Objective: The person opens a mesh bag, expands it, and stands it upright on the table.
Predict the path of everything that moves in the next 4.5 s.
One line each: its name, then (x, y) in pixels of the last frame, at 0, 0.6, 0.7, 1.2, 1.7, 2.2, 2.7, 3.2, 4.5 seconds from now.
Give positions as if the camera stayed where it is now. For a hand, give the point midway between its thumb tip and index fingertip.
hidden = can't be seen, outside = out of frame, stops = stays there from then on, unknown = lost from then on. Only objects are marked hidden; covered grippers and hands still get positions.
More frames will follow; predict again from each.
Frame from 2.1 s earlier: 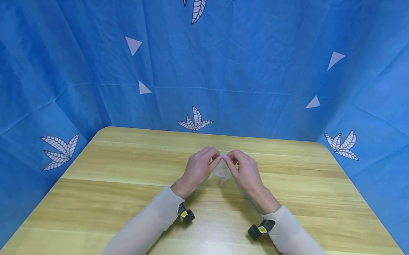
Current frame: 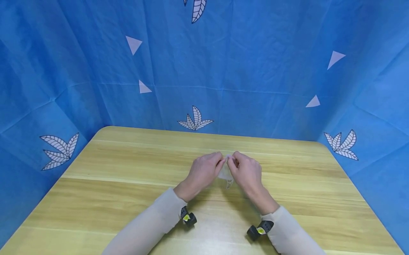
white mesh drawstring bag: (226, 170) (221, 167) (222, 165) (223, 157) (221, 166) (223, 169) (220, 172) (222, 170) (224, 173)

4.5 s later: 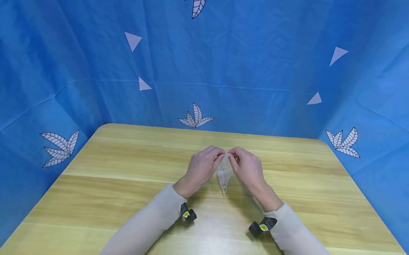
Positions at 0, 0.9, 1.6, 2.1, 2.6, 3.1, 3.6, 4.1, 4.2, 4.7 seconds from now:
white mesh drawstring bag: (224, 171) (219, 165) (221, 165) (223, 161) (222, 159) (224, 151) (223, 149) (224, 151) stops
left hand: (226, 155) (220, 154) (221, 154) (221, 153) (217, 152) (217, 155) (213, 154) (214, 154) (215, 154) (220, 158)
right hand: (230, 154) (225, 157) (227, 158) (227, 157) (230, 156) (234, 155) (235, 154) (240, 154) (239, 153) (233, 152)

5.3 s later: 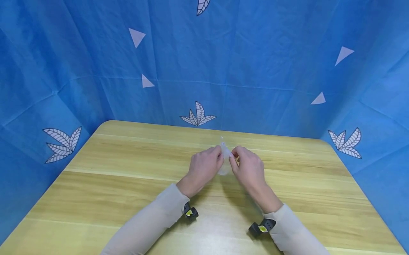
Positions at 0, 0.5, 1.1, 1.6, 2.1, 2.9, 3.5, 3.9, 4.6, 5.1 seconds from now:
white mesh drawstring bag: (225, 156) (226, 149) (229, 147) (227, 146) (228, 148) (227, 145) (222, 143) (227, 139) stops
left hand: (221, 155) (222, 154) (221, 155) (221, 155) (221, 154) (222, 157) (218, 154) (218, 151) (217, 148) (214, 146)
right hand: (232, 155) (232, 156) (234, 157) (233, 153) (236, 156) (233, 158) (233, 152) (236, 151) (232, 148) (236, 144)

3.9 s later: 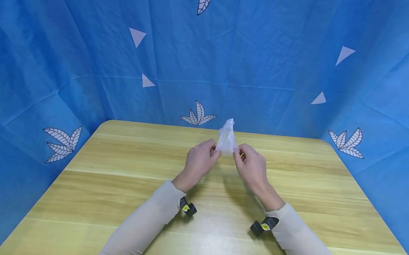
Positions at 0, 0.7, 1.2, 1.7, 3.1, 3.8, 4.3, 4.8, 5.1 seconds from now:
white mesh drawstring bag: (227, 139) (226, 138) (226, 141) (229, 139) (227, 140) (226, 144) (225, 149) (223, 153) (223, 154)
left hand: (218, 151) (217, 148) (215, 147) (218, 146) (216, 139) (218, 143) (217, 149) (216, 151) (216, 152)

